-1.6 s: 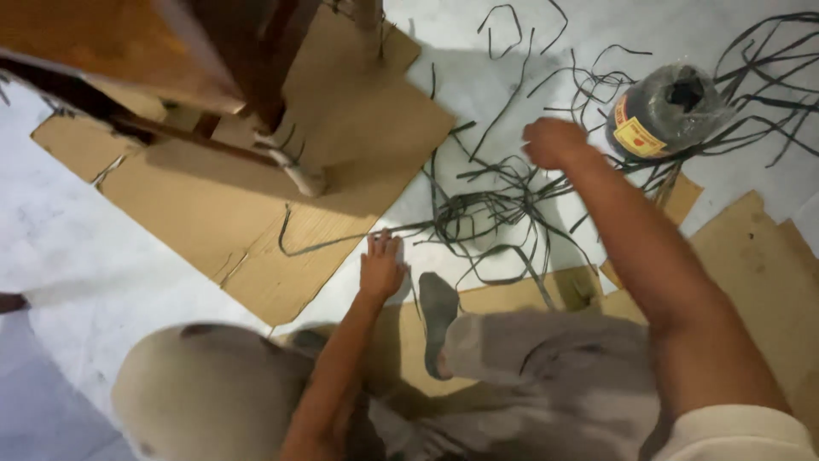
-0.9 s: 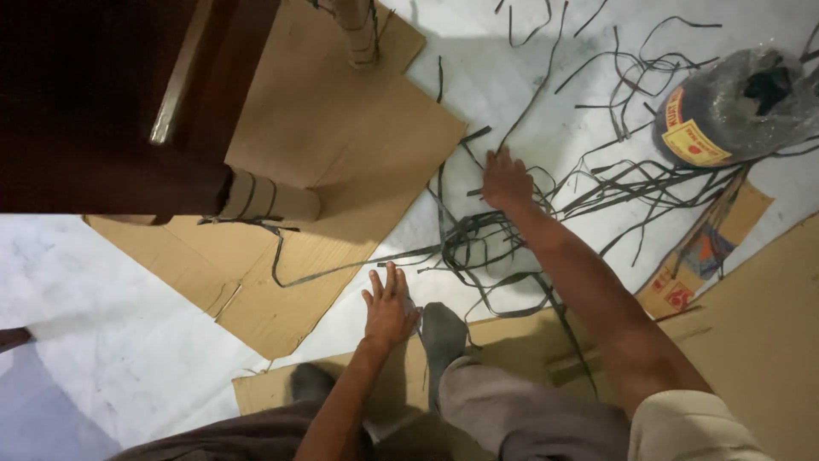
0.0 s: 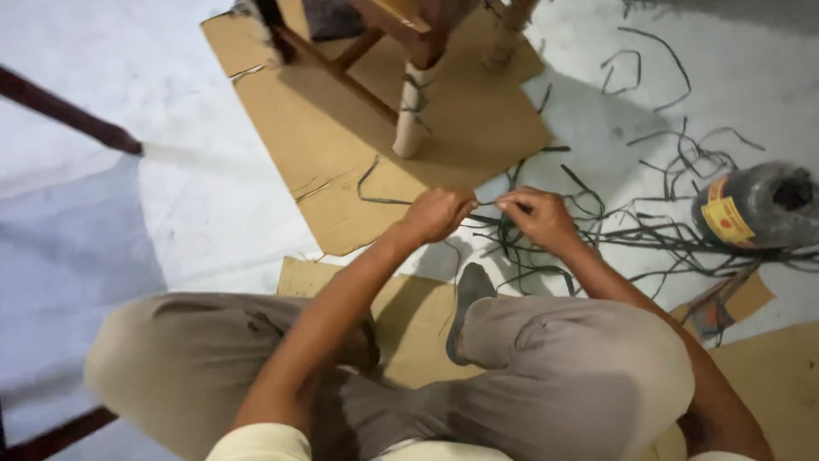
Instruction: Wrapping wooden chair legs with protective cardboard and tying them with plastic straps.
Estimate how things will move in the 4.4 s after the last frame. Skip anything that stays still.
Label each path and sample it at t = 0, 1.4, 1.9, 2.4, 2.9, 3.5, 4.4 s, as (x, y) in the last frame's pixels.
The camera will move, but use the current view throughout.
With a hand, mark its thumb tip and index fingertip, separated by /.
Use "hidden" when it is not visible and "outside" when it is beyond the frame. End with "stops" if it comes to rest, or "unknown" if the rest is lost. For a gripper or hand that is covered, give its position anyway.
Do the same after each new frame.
black plastic strap: (486, 204) hidden (434, 162) (436, 173) (434, 170) (439, 171) (436, 162)
left hand: (472, 205)/(470, 199) (385, 80)/(389, 56) (377, 125)/(380, 131) (405, 139)/(406, 144) (404, 141)/(407, 143) (402, 147)/(406, 143) (401, 133)/(404, 138)
right hand: (503, 206)/(502, 203) (458, 88)/(460, 87) (439, 133)/(436, 134) (411, 155)/(408, 161) (418, 156)/(418, 153) (416, 146)/(414, 138) (404, 133)/(404, 131)

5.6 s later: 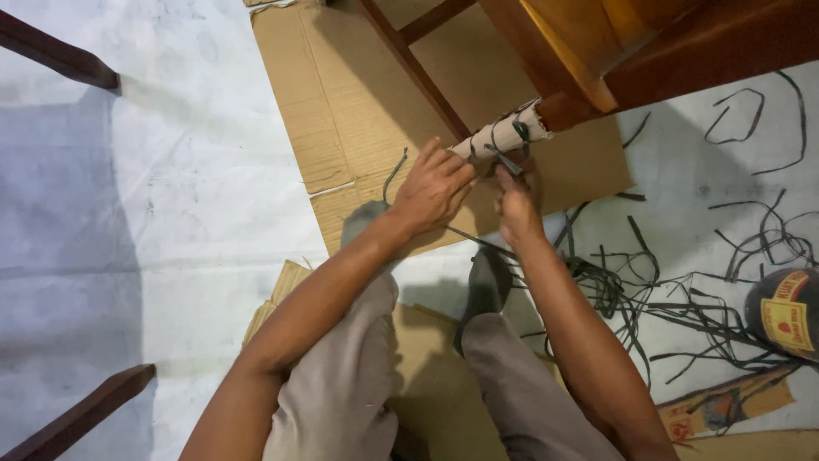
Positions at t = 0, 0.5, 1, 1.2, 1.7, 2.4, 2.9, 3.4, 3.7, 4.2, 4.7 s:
left hand: (472, 184)/(468, 177) (459, 169)/(452, 165) (451, 169)/(452, 161) (452, 179)/(464, 167) (460, 186)/(459, 181) (468, 166)/(470, 164) (476, 170)/(472, 166) (474, 174)/(471, 166) (474, 174)/(470, 165) (473, 166)/(467, 159) (473, 164)/(470, 162)
right hand: (502, 167)/(505, 154) (525, 153)/(525, 144) (519, 171)/(515, 164) (504, 182)/(500, 178) (480, 183)/(477, 166) (484, 179)/(485, 168) (483, 184)/(481, 183) (486, 175)/(486, 173) (482, 178)/(482, 173) (480, 179)/(477, 169) (475, 182)/(476, 175)

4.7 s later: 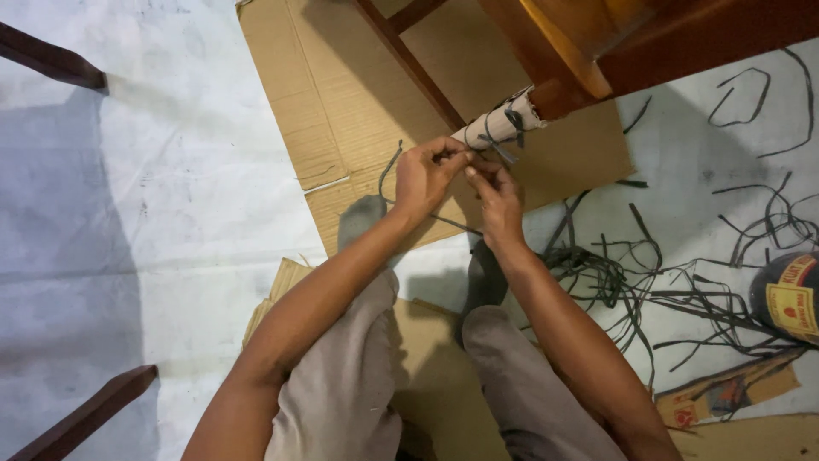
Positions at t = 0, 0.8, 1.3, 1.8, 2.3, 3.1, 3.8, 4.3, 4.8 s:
black plastic strap: (468, 145) (471, 146) (476, 151) (481, 116) stops
bunch of black plastic strap offcuts: (770, 218) (770, 218) (770, 218) (770, 218) (770, 218) (770, 218) (770, 218) (757, 202) (690, 181)
black plastic strap: hidden hidden hidden (816, 200) (816, 200) (816, 200) (816, 200) (798, 193) (758, 194)
left hand: (466, 153)/(463, 151) (473, 155)/(474, 154) (478, 180)/(482, 169) (485, 237)/(491, 222) (481, 252)/(484, 243) (513, 298)/(513, 294) (477, 302)/(479, 299) (492, 291)/(493, 290) (519, 272)/(519, 274)
right hand: (470, 171)/(471, 163) (466, 172)/(469, 176) (472, 187)/(468, 183) (481, 214)/(479, 197) (526, 222)/(528, 216) (684, 237)/(687, 245) (703, 213)/(752, 230) (726, 223)/(733, 222) (673, 201)/(669, 202)

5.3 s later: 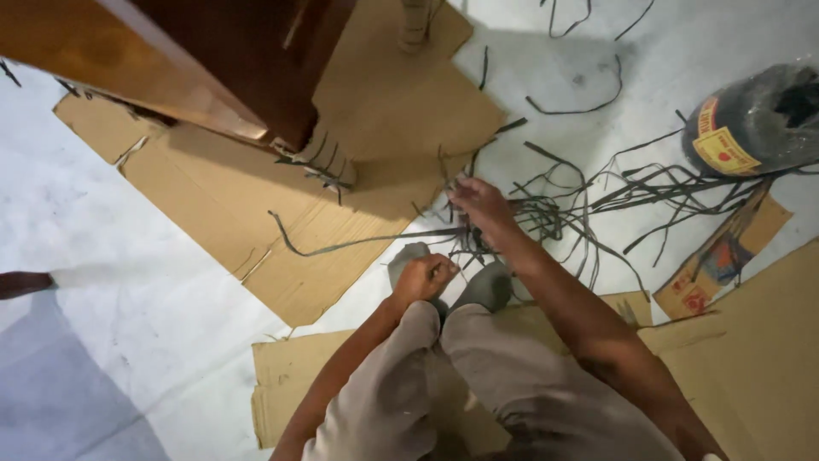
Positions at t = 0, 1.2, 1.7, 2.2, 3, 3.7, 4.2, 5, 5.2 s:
bunch of black plastic strap offcuts: (447, 187) (436, 156) (436, 156) (436, 156) hidden hidden hidden hidden hidden
black plastic strap: (589, 109) (567, 111) (417, 265) (375, 320) (381, 150) (320, 155) (308, 151) stops
left hand: (453, 267)/(453, 265) (451, 252)/(449, 250) (412, 260)/(421, 256) (346, 300)/(367, 298) (250, 205)/(253, 201) (304, 155)/(283, 123) (292, 152)/(295, 147) (326, 162)/(326, 164) (331, 164)/(333, 167)
right hand: (458, 190)/(459, 185) (513, 134)/(512, 112) (415, 261)/(404, 255) (405, 289)/(407, 287) (439, 137)/(443, 136) (355, 106)/(354, 106) (335, 103)/(336, 111) (346, 165)/(348, 174) (341, 174)/(342, 181)

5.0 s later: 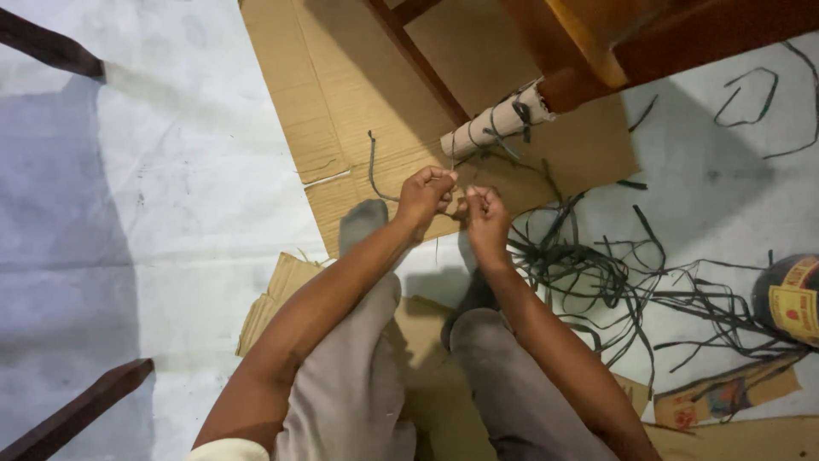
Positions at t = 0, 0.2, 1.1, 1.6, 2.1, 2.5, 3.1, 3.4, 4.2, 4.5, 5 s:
black plastic strap: (457, 164) (458, 166) (457, 155) (457, 152) (453, 147) (457, 147) (461, 147) (459, 146) stops
left hand: (453, 176)/(450, 177) (457, 180)/(455, 182) (451, 187)/(454, 187) (445, 178)/(443, 173) (446, 159)/(445, 161) (454, 157)/(458, 159) (453, 168)/(458, 155) (449, 164)/(452, 157) (437, 148)/(432, 146) (433, 146)/(430, 143) (430, 139)/(428, 140)
right hand: (471, 190)/(465, 197) (463, 197)/(457, 202) (459, 170)/(460, 170) (461, 175)/(460, 164) (458, 167)/(456, 158) (460, 165)/(462, 162) (463, 162)/(465, 160) (463, 171)/(462, 165) (484, 155)/(490, 156) (490, 155)/(497, 154) (498, 145)/(504, 145)

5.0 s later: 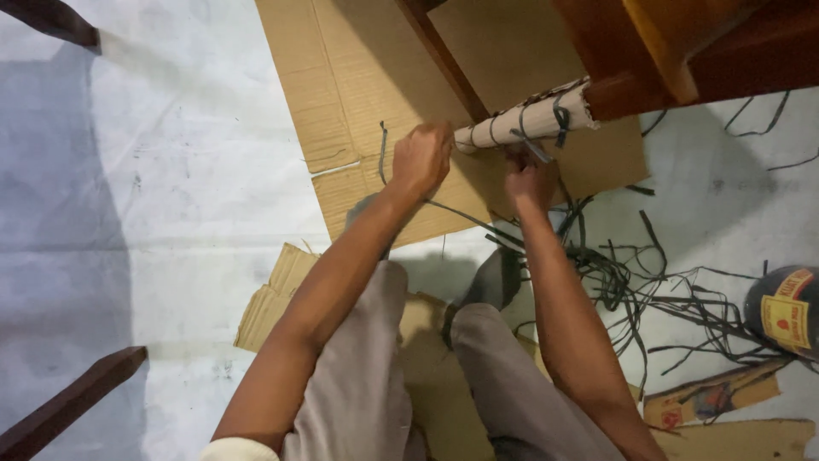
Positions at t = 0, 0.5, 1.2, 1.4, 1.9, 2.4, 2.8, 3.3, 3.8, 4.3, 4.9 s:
left hand: (449, 142)/(446, 142) (470, 179)/(468, 183) (473, 183)/(474, 178) (469, 189)/(475, 179) (462, 183)/(468, 173) (459, 186)/(460, 186) (455, 191)/(466, 180) (460, 182)/(464, 177) (472, 172)/(472, 167) (472, 155)/(472, 166) (472, 157)/(470, 165)
right hand: (513, 152)/(518, 152) (482, 186)/(485, 187) (479, 170)/(482, 174) (481, 170)/(483, 172) (483, 170)/(482, 165) (479, 167)/(483, 165) (474, 162)/(476, 167) (483, 166)/(485, 161) (487, 168)/(483, 157) (483, 168)/(484, 159) (485, 162)/(489, 163)

